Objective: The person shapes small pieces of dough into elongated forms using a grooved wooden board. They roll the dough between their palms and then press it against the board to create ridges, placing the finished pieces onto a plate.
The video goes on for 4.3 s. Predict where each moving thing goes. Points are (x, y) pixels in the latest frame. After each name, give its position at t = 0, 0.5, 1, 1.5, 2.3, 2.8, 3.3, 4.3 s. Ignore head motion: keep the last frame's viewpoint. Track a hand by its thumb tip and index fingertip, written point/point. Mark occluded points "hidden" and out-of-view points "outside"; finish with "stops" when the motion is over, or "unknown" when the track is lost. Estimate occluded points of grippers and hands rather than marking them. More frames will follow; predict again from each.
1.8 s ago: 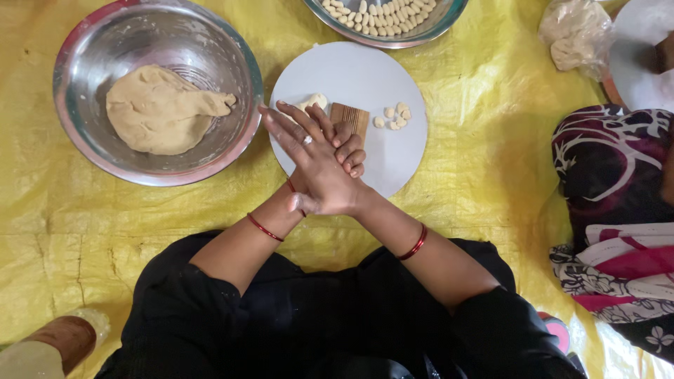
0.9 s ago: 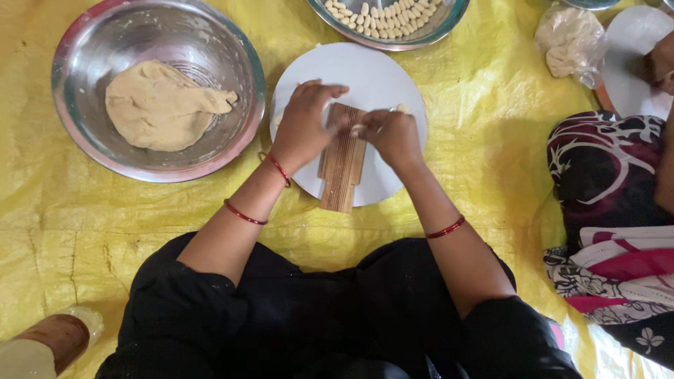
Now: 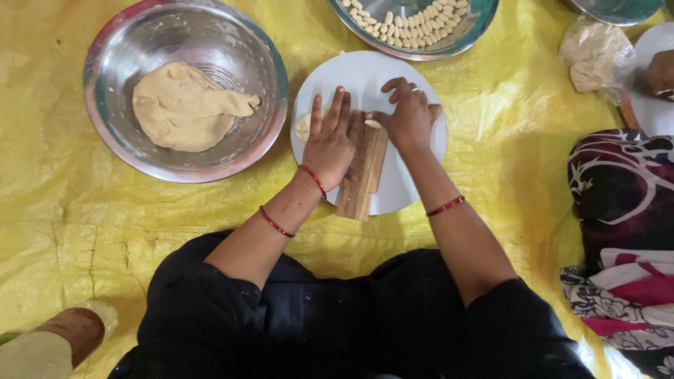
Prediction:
grooved wooden board: (362, 166) (360, 162) (358, 150) stops
small dough piece: (373, 123) (368, 111) (378, 99) (388, 87) (387, 17) (386, 13) hidden hidden
left hand: (349, 176)/(355, 108) (349, 176)/(353, 105) (347, 107)/(352, 89) (339, 105)/(350, 90) (345, 106)/(352, 89) (344, 104)/(351, 88) (348, 101)/(357, 87) (343, 91)/(368, 84)
right hand: (369, 118)/(385, 95) (387, 112)/(384, 107) (377, 106)/(381, 97) (389, 91)/(393, 82) (388, 5)/(398, 3) (386, 2)/(395, 2) (440, 109)/(438, 101) (397, 129)/(399, 114)

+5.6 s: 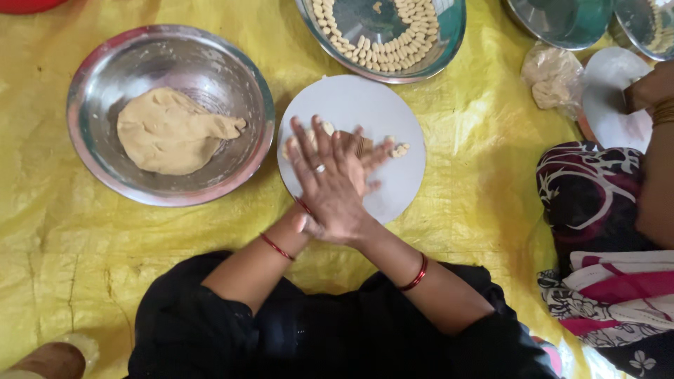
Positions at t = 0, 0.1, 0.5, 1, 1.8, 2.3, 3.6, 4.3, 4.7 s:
grooved wooden board: (359, 149) (359, 149) (359, 149) (359, 149) (359, 149) (347, 192) (356, 187) stops
small dough piece: hidden hidden hidden hidden (352, 170) (351, 166) (381, 131) stops
left hand: (318, 143)/(366, 122) (319, 140)/(364, 121) (319, 127)/(384, 137) (314, 127)/(355, 147) (355, 158)/(348, 126) (347, 195)/(339, 136) (346, 162)/(354, 125) (335, 169)/(347, 124) (332, 165)/(361, 127)
right hand: (300, 191)/(322, 122) (301, 191)/(317, 123) (303, 207)/(303, 128) (313, 203)/(293, 132) (355, 170)/(363, 161) (350, 171)/(359, 147) (407, 166)/(407, 150) (300, 188)/(301, 124) (308, 199)/(302, 126)

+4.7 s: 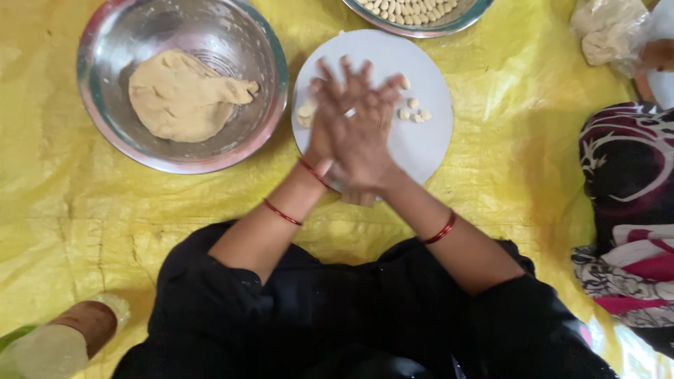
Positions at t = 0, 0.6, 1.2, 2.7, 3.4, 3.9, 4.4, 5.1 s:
grooved wooden board: (359, 193) (359, 193) (359, 193) (357, 144) (359, 133) stops
small dough piece: hidden hidden (333, 134) (369, 92) (377, 71) stops
small dough piece: (413, 103) (413, 103) (413, 103) (413, 103) (413, 103) (413, 103) (356, 106) (346, 119)
left hand: (341, 123)/(374, 81) (334, 108)/(376, 119) (291, 74)/(350, 59) (356, 146)/(364, 83) (356, 155)/(358, 84) (356, 153)/(358, 85) (339, 69)/(360, 56) (321, 80)/(363, 51)
right hand: (311, 158)/(306, 78) (294, 175)/(289, 87) (345, 125)/(342, 112) (373, 93)/(389, 69) (405, 77)/(417, 61) (415, 87)/(413, 72) (364, 114)/(363, 88) (307, 155)/(298, 71)

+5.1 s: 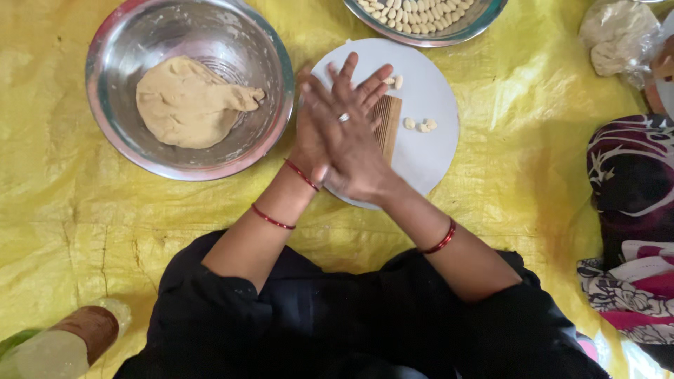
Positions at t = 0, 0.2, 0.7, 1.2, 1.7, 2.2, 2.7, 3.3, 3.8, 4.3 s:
grooved wooden board: (383, 137) (383, 137) (383, 137) (383, 137) (383, 137) (366, 150) (370, 148) stops
small dough piece: (351, 131) (348, 135) (340, 145) (334, 140) (335, 138) (373, 129) (374, 125) (378, 107) (384, 90) (384, 90)
left hand: (325, 94)/(367, 65) (331, 103)/(376, 85) (320, 79)/(362, 101) (304, 70)/(355, 59) (315, 75)/(361, 65) (357, 150)/(360, 99) (358, 175)/(360, 104) (359, 160)/(361, 100) (363, 141)/(366, 101) (360, 98)/(366, 87)
right hand: (311, 169)/(303, 85) (298, 173)/(302, 85) (352, 160)/(322, 68) (344, 141)/(348, 122) (345, 151)/(345, 129) (371, 135)/(379, 125) (372, 123)/(385, 98) (382, 113)/(396, 83) (425, 145)/(425, 123) (419, 123)/(424, 117)

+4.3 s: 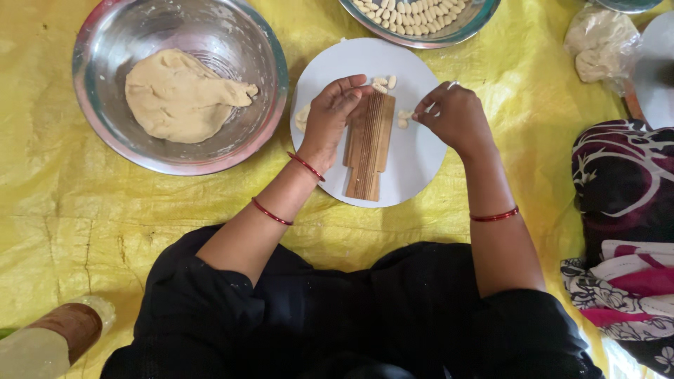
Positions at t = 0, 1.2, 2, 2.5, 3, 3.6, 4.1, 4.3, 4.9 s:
small dough piece: (416, 116) hidden hidden hidden hidden (349, 142) (383, 119) (380, 128) (383, 118)
left hand: (359, 92)/(364, 81) (347, 107)/(390, 92) (339, 117)/(379, 75) (346, 98)/(400, 93) (335, 88)/(381, 88) (299, 73)/(353, 57) (377, 112)/(371, 73) (362, 130)/(375, 86) (362, 139)/(370, 88)
right hand: (416, 119)/(422, 112) (310, 164)/(301, 90) (323, 156)/(341, 71) (326, 173)/(322, 85) (317, 163)/(296, 98) (348, 152)/(354, 131) (381, 128)/(382, 116) (374, 136)/(379, 124) (380, 116)/(392, 85)

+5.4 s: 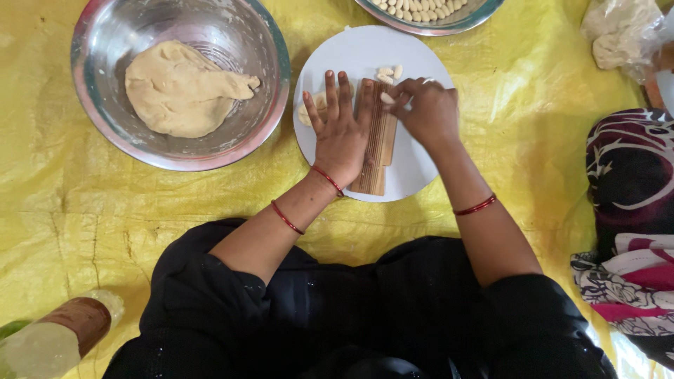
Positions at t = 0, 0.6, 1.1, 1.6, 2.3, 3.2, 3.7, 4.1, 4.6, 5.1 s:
grooved wooden board: (375, 138) (374, 139) (385, 118) (385, 118) (385, 118) (385, 118) (385, 118) (378, 129) (372, 137) (371, 137)
small dough piece: (388, 99) (414, 67) stops
small dough piece: hidden (415, 116) hidden hidden hidden hidden (345, 133) (418, 87) (377, 119) (379, 114)
left hand: (362, 139)/(368, 76) (365, 124)/(376, 72) (346, 91)/(391, 87) (357, 102)/(396, 78) (341, 101)/(393, 83) (339, 79)/(390, 99) (311, 60)/(371, 51) (370, 136)/(370, 111) (357, 147)/(365, 126) (356, 154)/(362, 144)
right hand: (393, 107)/(401, 94) (416, 122)/(416, 105) (356, 139)/(368, 99) (329, 148)/(333, 62) (307, 163)/(314, 70) (332, 129)/(327, 73) (349, 145)/(355, 124) (409, 95)/(414, 83) (373, 127)/(381, 115) (382, 114)/(394, 88)

